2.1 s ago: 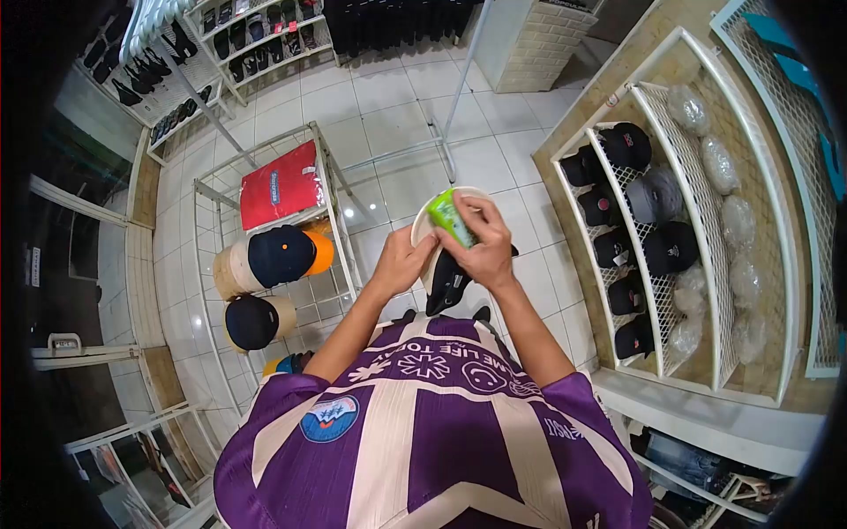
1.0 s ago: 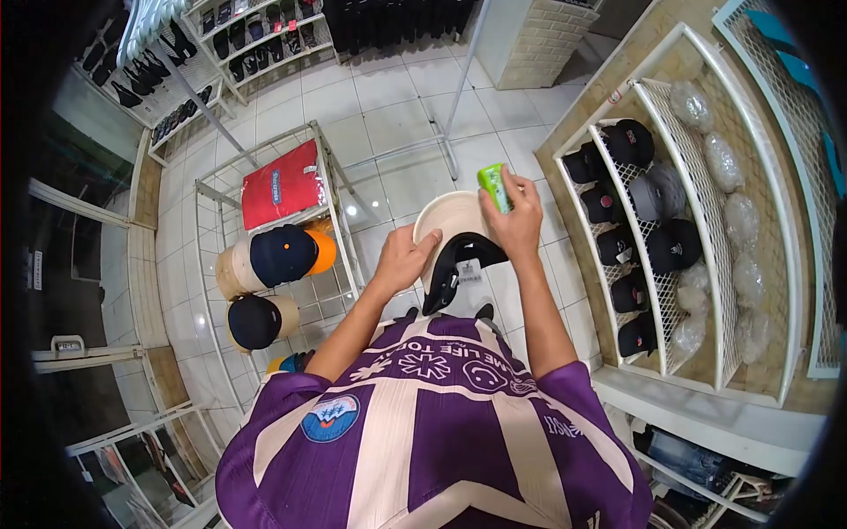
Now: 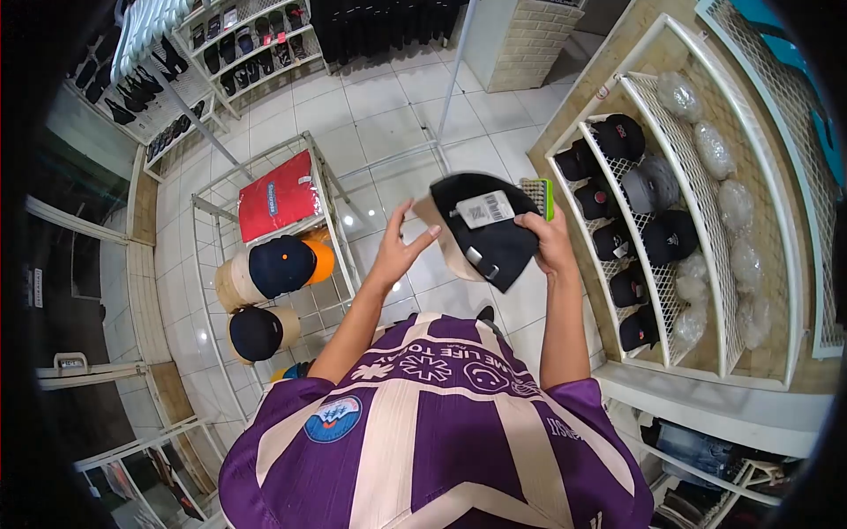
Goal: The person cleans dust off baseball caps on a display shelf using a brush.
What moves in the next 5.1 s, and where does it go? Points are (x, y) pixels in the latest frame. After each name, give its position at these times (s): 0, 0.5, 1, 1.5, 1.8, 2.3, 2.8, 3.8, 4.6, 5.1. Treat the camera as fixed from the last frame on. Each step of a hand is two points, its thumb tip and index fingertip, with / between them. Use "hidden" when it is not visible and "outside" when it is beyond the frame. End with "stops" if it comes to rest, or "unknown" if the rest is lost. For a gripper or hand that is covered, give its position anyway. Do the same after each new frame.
green cleaning brush: (537, 200) (530, 212) (547, 207) (562, 207) (666, 201) (766, 136) (771, 147) hidden hidden hidden
black cap with cream brim: (479, 230) (467, 240) (473, 240) (509, 257) (570, 234) (683, 188) (678, 225) (622, 298) stops
left hand: (432, 228)/(412, 202) (437, 220)/(432, 223) (440, 218)/(434, 221) (493, 227)/(484, 234) (557, 203)/(549, 207) (675, 159)/(667, 152) (681, 190)/(679, 182) (623, 271)/(628, 244) (636, 250)/(663, 222) (633, 249)/(615, 212)
right hand: (518, 219)/(518, 190) (515, 230)/(541, 185) (541, 224)/(557, 191) (547, 207)/(579, 199) (657, 201)/(684, 194) (766, 135)/(772, 131) (700, 209)/(707, 219) (600, 331)/(601, 328) (605, 340)/(605, 334) (609, 335)/(612, 333)

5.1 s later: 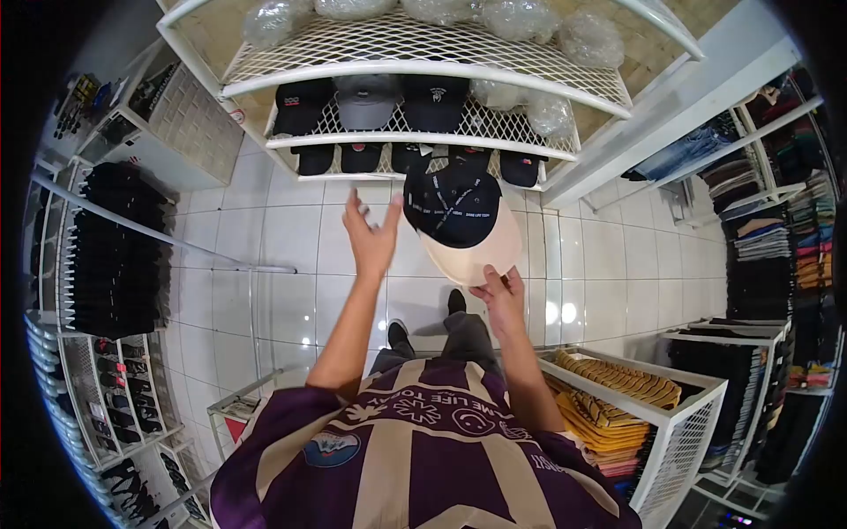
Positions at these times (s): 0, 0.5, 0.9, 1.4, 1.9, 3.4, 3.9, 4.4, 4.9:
black cap with cream brim: (461, 218) (468, 169) (484, 168) (472, 189) (468, 228) (501, 128) (504, 112) (497, 109) (497, 109)
clear plastic stuffing wad: (496, 94) (496, 94) (491, 75) (476, 165) (471, 201) hidden hidden hidden hidden
left hand: (401, 200)/(354, 192) (455, 200)/(453, 206) (469, 197)/(466, 205) (456, 211)/(454, 218) (439, 250)/(438, 250) (485, 164)/(465, 145) (495, 134)/(476, 123) (490, 156)/(485, 137) (398, 317)/(387, 317)
right hand: (488, 268)/(490, 255) (505, 131)/(517, 109) (491, 97)/(487, 81) (497, 201)/(490, 169) (477, 249)/(471, 214) (520, 141)/(514, 146) (511, 137)/(527, 135) (505, 141)/(521, 136) (404, 301)/(398, 290)

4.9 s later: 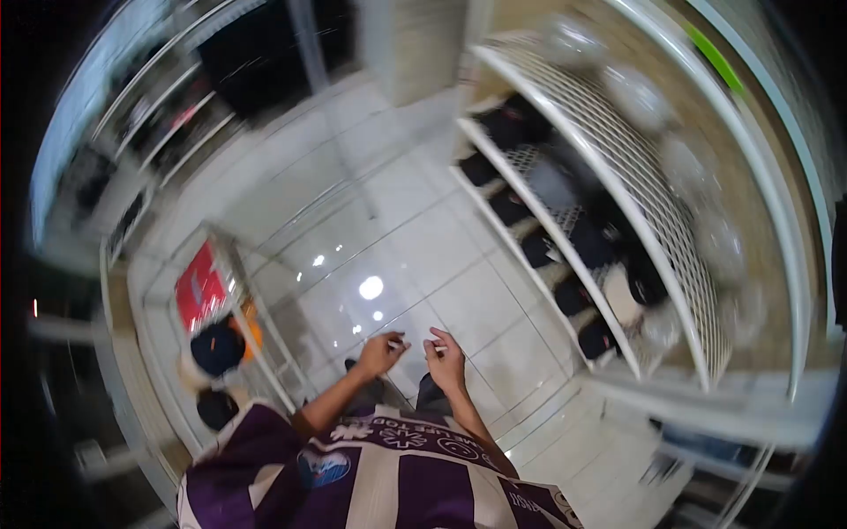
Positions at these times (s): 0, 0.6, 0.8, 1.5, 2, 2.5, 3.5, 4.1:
green cleaning brush: (715, 61) (715, 61) (715, 61) (715, 61) (715, 61) (715, 61) (689, 31) (250, 266)
black cap with tan brim: (220, 407) (220, 407) (220, 410) (218, 397) (244, 330) (429, 312) (480, 244) (309, 296)
left hand: (409, 345)/(401, 334) (242, 396)/(241, 397) (226, 409)/(215, 414) (212, 396)/(216, 401) (227, 383)/(235, 361) (377, 294)/(392, 305) (405, 213)/(445, 205) (222, 276)/(263, 257)
right hand: (427, 342)/(432, 330) (242, 382)/(239, 376) (232, 396)/(231, 392) (239, 396)/(250, 389) (234, 306)/(239, 317) (475, 282)/(456, 277) (685, 31)/(702, 0) (263, 286)/(218, 268)

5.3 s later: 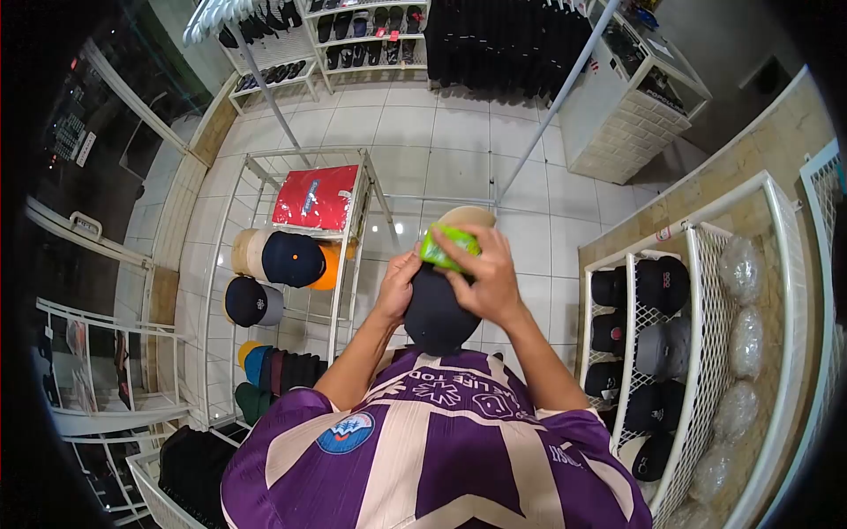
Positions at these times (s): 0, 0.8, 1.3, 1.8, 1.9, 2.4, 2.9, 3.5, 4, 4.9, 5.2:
green cleaning brush: (449, 249) (457, 225) (466, 225) (452, 237) (466, 230) (497, 230) (487, 237) (500, 250) (498, 232) (511, 245) (528, 315)
black cap with tan brim: (445, 291) (429, 289) (422, 284) (429, 280) (425, 284) (429, 284) (439, 278) (461, 291) (456, 302) (448, 321) (482, 376)
left hand: (414, 245)/(443, 253) (398, 250)/(426, 258) (394, 247)/(421, 253) (392, 245)/(422, 246) (396, 249)/(424, 252) (394, 248)/(423, 253) (404, 248)/(431, 250) (432, 269)/(438, 253) (436, 256)/(447, 243) (425, 271)/(439, 261) (464, 337)/(475, 314)
right hand: (455, 264)/(444, 227) (448, 244)/(447, 206) (445, 249)/(448, 212) (449, 250)/(455, 210) (458, 242)/(469, 204) (485, 234)/(504, 207) (479, 239)/(500, 208) (499, 255)/(494, 223) (482, 250)/(507, 205) (490, 270)/(513, 221) (512, 341)/(542, 291)

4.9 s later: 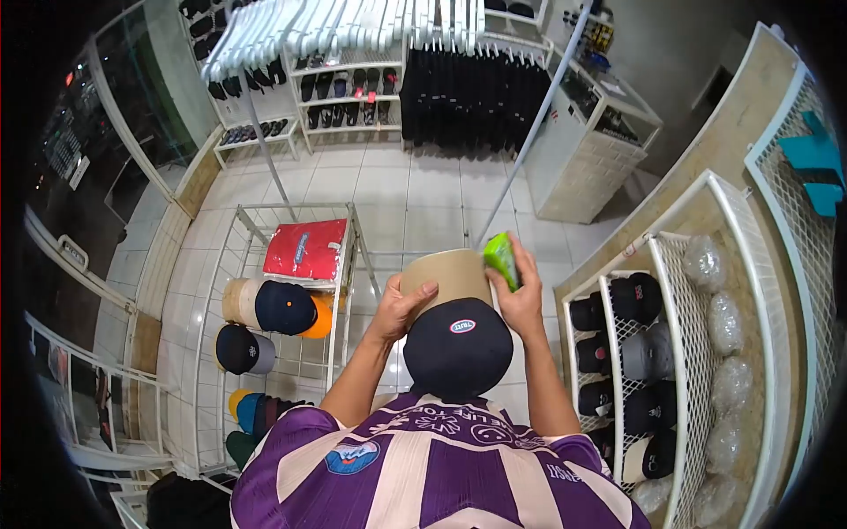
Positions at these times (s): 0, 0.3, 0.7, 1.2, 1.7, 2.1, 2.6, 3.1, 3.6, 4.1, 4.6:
green cleaning brush: (500, 261) (526, 308) (590, 389) (599, 417) (619, 425) (595, 436) (586, 435) (601, 421) (573, 441) (587, 414) (572, 449)
black cap with tan brim: (455, 328) (492, 367) (539, 462) (559, 479) (569, 477) (556, 483) (549, 488) (560, 486) (539, 484) stops
left hand: (433, 286)/(442, 279) (474, 329)/(480, 312) (523, 439)/(527, 419) (552, 457)/(554, 438) (562, 455)/(564, 435) (544, 459)/(547, 437) (545, 466)/(547, 435) (554, 463)/(556, 441) (537, 454)/(540, 428) (543, 454)/(544, 436) (544, 451)/(545, 435)
right hand: (486, 282)/(501, 239) (514, 328)/(533, 279) (570, 407)/(597, 369) (587, 431)/(611, 395) (603, 440)/(631, 405) (582, 452)/(598, 418) (575, 450)/(593, 413) (589, 440)/(606, 401) (563, 457)/(579, 420) (574, 429)/(592, 392) (561, 464)/(574, 432)

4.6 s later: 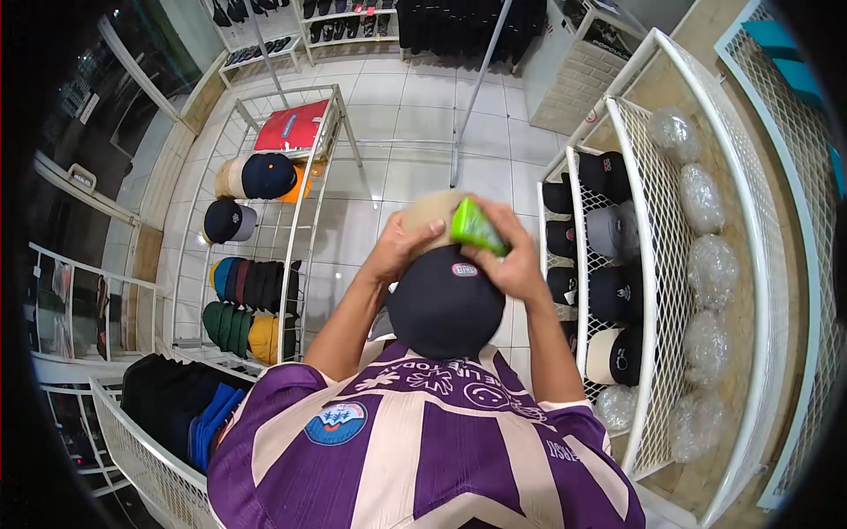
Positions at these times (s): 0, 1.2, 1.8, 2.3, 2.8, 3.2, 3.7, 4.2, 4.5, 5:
green cleaning brush: (476, 227) (500, 200) (536, 230) (553, 237) (501, 230) (485, 193) (414, 146) (311, 159) (301, 158) (327, 155)
black cap with tan brim: (445, 282) (462, 285) (451, 227) (477, 235) (450, 267) (425, 239) (348, 186) (321, 165) (311, 155) (302, 153)
left hand: (442, 223)/(450, 215) (446, 228)/(457, 223) (418, 218)/(423, 208) (433, 257)/(438, 232) (440, 256)/(448, 243) (433, 224)/(441, 220) (344, 159)/(364, 163) (308, 135)/(326, 146) (301, 128)/(321, 138) (292, 121)/(315, 132)
right hand: (466, 250)/(474, 199) (490, 212)/(505, 176) (545, 217)/(528, 210) (525, 236)/(537, 225) (478, 254)/(486, 224) (454, 197)/(477, 186) (398, 149)/(415, 121) (305, 173)/(309, 137) (301, 175)/(293, 142) (319, 171)/(321, 138)

